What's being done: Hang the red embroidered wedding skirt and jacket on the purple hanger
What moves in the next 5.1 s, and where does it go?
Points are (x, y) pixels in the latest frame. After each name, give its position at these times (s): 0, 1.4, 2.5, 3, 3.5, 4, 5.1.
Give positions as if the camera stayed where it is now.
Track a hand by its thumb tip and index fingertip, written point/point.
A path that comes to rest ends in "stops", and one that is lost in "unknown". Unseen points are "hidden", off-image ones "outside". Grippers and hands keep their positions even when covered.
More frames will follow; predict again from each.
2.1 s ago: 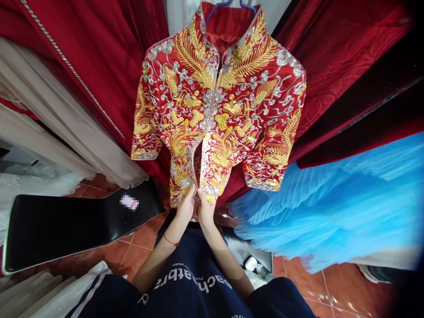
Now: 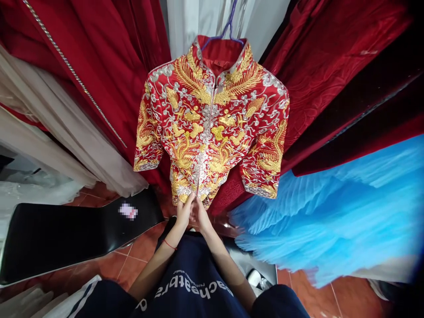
red and gold embroidered wedding jacket: (207, 131) (206, 133) (208, 129) (207, 122) (207, 113) (205, 103) (206, 111)
left hand: (195, 194)/(195, 197) (193, 198)/(193, 196) (198, 165)/(198, 166) (185, 153)/(186, 155) (169, 86)/(162, 67) (167, 65)/(166, 74) (167, 81)/(164, 76)
right hand: (198, 196)/(193, 209) (202, 167)/(199, 170) (211, 80)/(208, 91) (204, 95)/(207, 107) (232, 91)/(238, 91) (273, 60)/(275, 89) (271, 90)/(279, 101)

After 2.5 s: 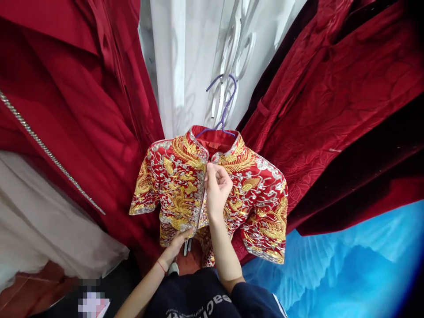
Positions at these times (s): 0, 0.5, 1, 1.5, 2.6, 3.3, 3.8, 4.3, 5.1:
red and gold embroidered wedding jacket: (204, 193) (203, 189) (204, 185) (202, 178) (203, 183) (203, 187) (203, 192) (203, 199) (200, 205)
left hand: (194, 228)/(193, 227) (181, 225)/(181, 223) (163, 159)/(155, 141) (161, 140)/(159, 144) (160, 150)/(156, 144) (156, 160)/(151, 156) (150, 183)/(146, 177) (124, 226)/(121, 220) (124, 246)/(124, 243)
right hand: (210, 164)/(206, 169) (202, 171)/(204, 179) (231, 171)/(236, 172) (261, 146)/(267, 166) (264, 168)/(271, 174) (265, 182)/(269, 174) (266, 206)/(269, 206) (274, 253)/(273, 255) (269, 278)/(268, 274)

